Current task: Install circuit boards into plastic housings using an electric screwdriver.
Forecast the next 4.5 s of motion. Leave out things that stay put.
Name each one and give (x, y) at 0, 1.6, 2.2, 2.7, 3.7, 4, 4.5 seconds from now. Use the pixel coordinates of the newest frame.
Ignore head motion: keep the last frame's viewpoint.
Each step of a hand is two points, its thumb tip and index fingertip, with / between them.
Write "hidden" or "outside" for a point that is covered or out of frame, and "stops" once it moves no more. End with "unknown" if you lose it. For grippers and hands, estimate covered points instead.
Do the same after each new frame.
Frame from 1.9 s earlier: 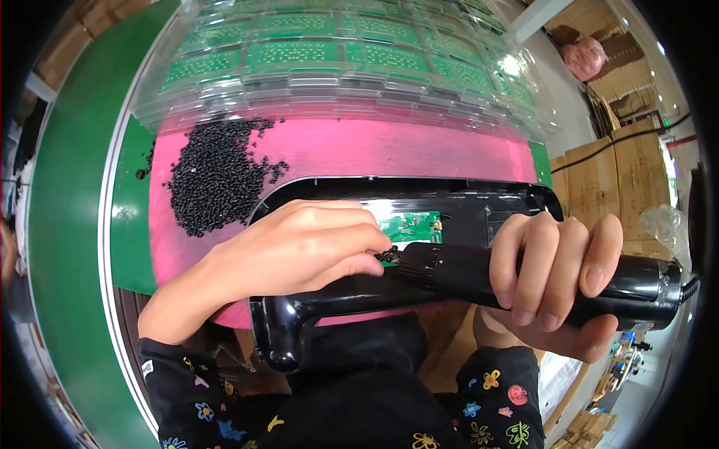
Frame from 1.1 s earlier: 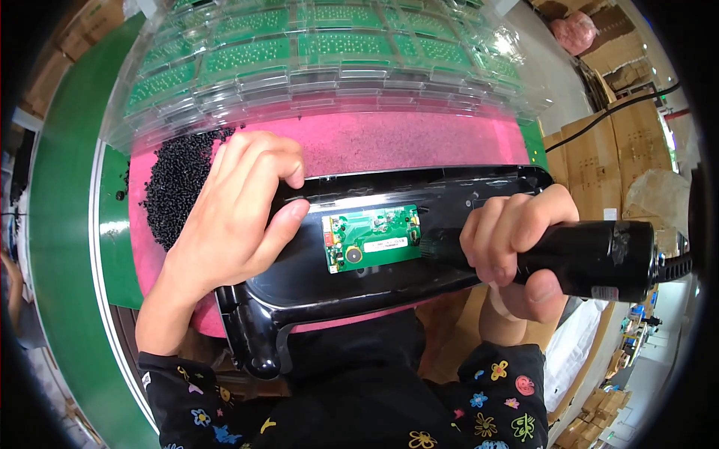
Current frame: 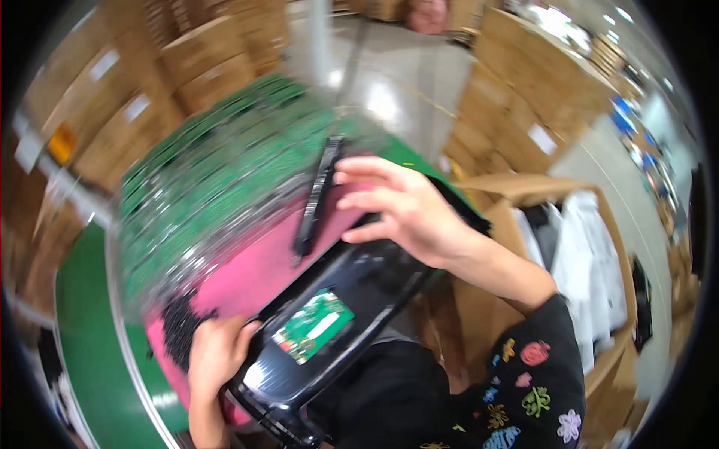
black plastic housing: (337, 314) outside stops
green circuit board: (313, 326) outside stops
black plastic housing: hidden (521, 199) (368, 295) (358, 308) (347, 316) stops
green circuit board: hidden hidden hidden hidden (270, 267) (308, 304) (319, 314)
left hand: (254, 328)/(243, 332) (145, 390)/(138, 375) (290, 303)/(275, 293) (283, 309)/(271, 304) (255, 304)/(226, 265) (288, 341)/(268, 291) (303, 354)/(285, 311)
right hand: (359, 191)/(347, 169) (515, 232)/(515, 218) (270, 258)/(276, 247) (323, 95)/(312, 89) (297, 229)/(253, 215) (354, 295)/(325, 258) (364, 310)/(332, 275)

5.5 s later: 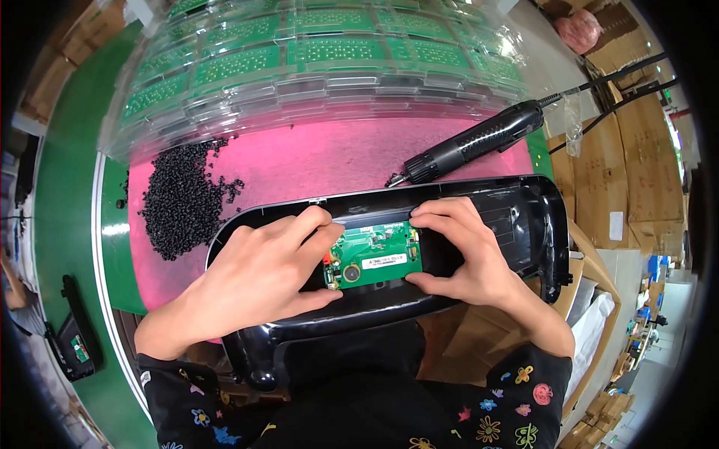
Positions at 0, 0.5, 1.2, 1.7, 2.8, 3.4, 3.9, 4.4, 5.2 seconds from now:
black electric screwdriver: (474, 143) (474, 143) (474, 143) (474, 143) (478, 128) (532, 149) (510, 268) (539, 247) (525, 230)
green circuit board: (372, 255) (366, 249) (365, 263) (369, 253) (352, 257) (352, 257) (352, 257) (352, 257) (364, 253)
left hand: (325, 292)/(334, 232) (321, 289)/(323, 229) (322, 298)/(328, 241) (322, 292)/(331, 233) (243, 187)/(244, 166) (275, 179)/(277, 172) (321, 250)/(319, 235) (312, 246)/(321, 232) (310, 273)/(335, 252)
right hand: (417, 275)/(414, 221) (413, 272)/(410, 217) (416, 287)/(412, 232) (416, 277)/(410, 220) (518, 104)/(538, 73) (622, 133)/(589, 86) (592, 387)/(611, 271) (565, 296)/(561, 213) (459, 263)/(479, 202)

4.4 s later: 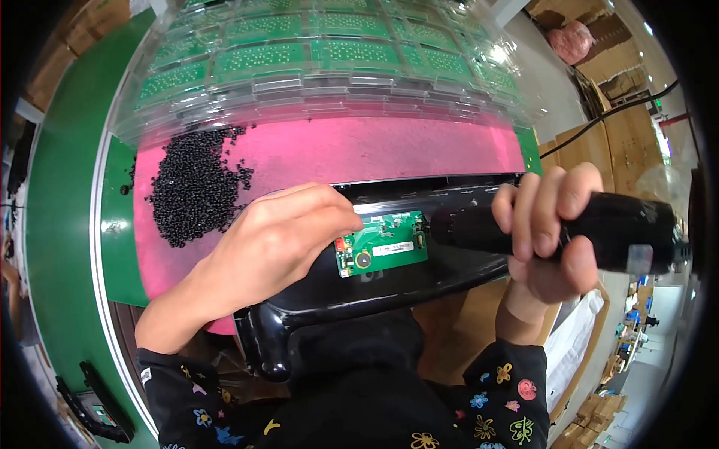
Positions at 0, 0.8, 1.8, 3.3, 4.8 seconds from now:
black electric screwdriver: (550, 230) (534, 213) (520, 259) (512, 257) (464, 222)
black plastic housing: (388, 253) (388, 253) (388, 253) (388, 253) (373, 258)
left hand: (341, 236)/(353, 222) (334, 265)/(358, 244) (359, 253)/(371, 231) (354, 245)/(390, 219) (342, 209)/(333, 197)
right hand: (584, 254)/(571, 198) (507, 233)/(506, 192) (581, 342)/(587, 260) (586, 332)/(585, 255) (350, 287)/(380, 211)

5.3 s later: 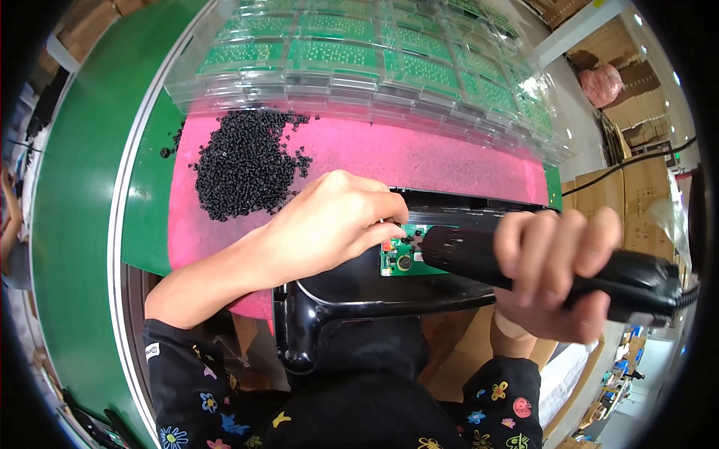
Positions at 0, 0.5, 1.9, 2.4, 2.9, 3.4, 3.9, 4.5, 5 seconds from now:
black electric screwdriver: (545, 267) (556, 286) (520, 285) (537, 281) (537, 287) (519, 282) (510, 308) (553, 292) (544, 302)
left hand: (395, 232)/(396, 219) (403, 246)/(413, 237) (396, 225)/(391, 212) (386, 269)/(389, 251) (389, 267)/(389, 253) (395, 235)/(385, 230) (400, 229)/(395, 219) (401, 264)/(402, 249) (398, 266)/(399, 254)
right hand: (595, 313)/(587, 256) (621, 342)/(626, 290) (533, 318)/(522, 262) (583, 317)/(576, 266) (585, 344)/(583, 274) (533, 313)/(524, 261) (442, 378)/(456, 315) (593, 357)/(591, 287) (594, 353)/(590, 299)

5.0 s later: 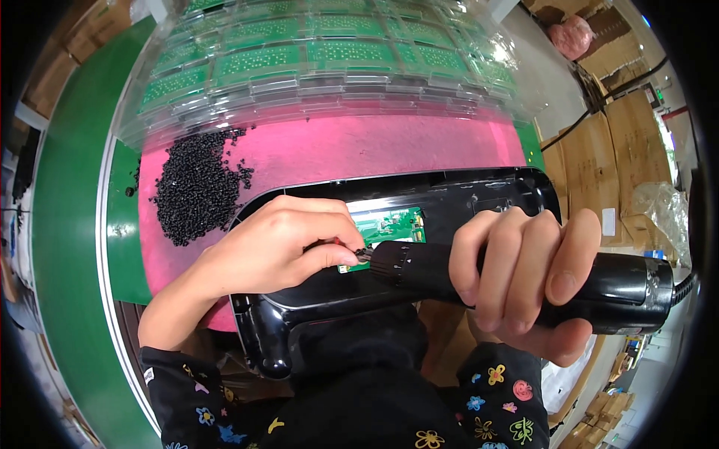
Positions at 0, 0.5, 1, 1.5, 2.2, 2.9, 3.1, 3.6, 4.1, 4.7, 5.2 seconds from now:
black electric screwdriver: (522, 281) (544, 247) (533, 257) (471, 198) (472, 151) (471, 116) stops
black plastic housing: (391, 247) (391, 247) (387, 243) (411, 243) (341, 100) (130, 245) (99, 281) (63, 340) stops
green circuit board: (382, 236) (382, 236) (382, 236) (377, 247) (227, 242) (112, 317) (96, 329) (70, 351) stops
black plastic housing: hidden hidden hidden hidden hidden hidden (581, 309) (557, 326) (590, 331) (618, 326) (415, 230)
left hand: (353, 261)/(353, 248) (340, 226)/(337, 218) (305, 199)/(302, 179) (309, 199)/(299, 189) (155, 240)/(145, 238) unknown
right hand: (580, 352)/(569, 281) (554, 262)/(536, 217) (484, 304)/(485, 239) (447, 282)/(448, 235) (643, 209)/(646, 198) (563, 327)/(576, 328) (565, 334)/(572, 335) (558, 342)/(568, 340) (609, 354)/(616, 348) (641, 348)/(649, 343) (451, 134)/(453, 125)

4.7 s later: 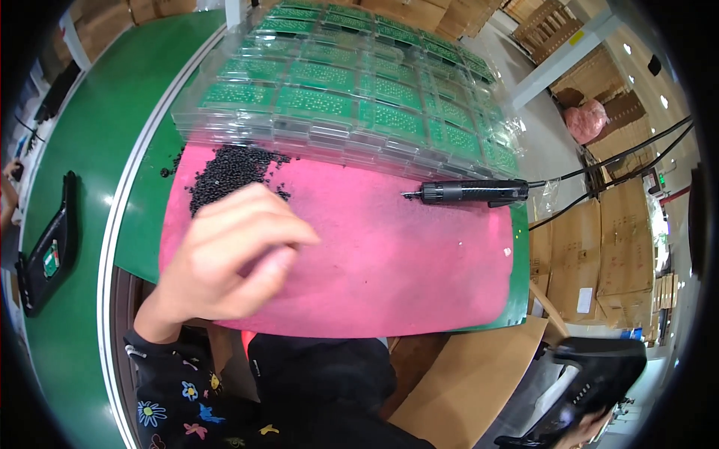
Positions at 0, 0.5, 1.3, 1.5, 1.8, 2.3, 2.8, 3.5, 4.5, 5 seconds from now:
black electric screwdriver: (470, 193) (470, 193) (470, 193) (470, 193) (470, 193) (470, 193) (470, 193) (470, 193) (480, 169) (496, 217)
black plastic housing: (579, 393) (409, 279) (398, 266) stops
green circuit board: hidden hidden (308, 8) (348, 55) (397, 192) (392, 302) (401, 253) (401, 256) (395, 253) (395, 253)
left hand: (297, 255)/(318, 238) (370, 224)/(370, 204) (363, 206)/(361, 186) (334, 150)/(353, 114) (358, 209)/(389, 159) (338, 310)/(375, 267) (348, 276)/(373, 229) (348, 283)/(373, 233) (275, 191)/(277, 184) (354, 212)/(354, 204)
right hand: (600, 411)/(610, 406) (457, 206)/(460, 200) (329, 36)/(321, 11) (394, 65)/(378, 47) (449, 195)/(443, 172) (426, 329)/(432, 283) (424, 288)/(433, 242) (423, 289)/(433, 242) (483, 154)/(485, 132) (559, 230)/(556, 188)

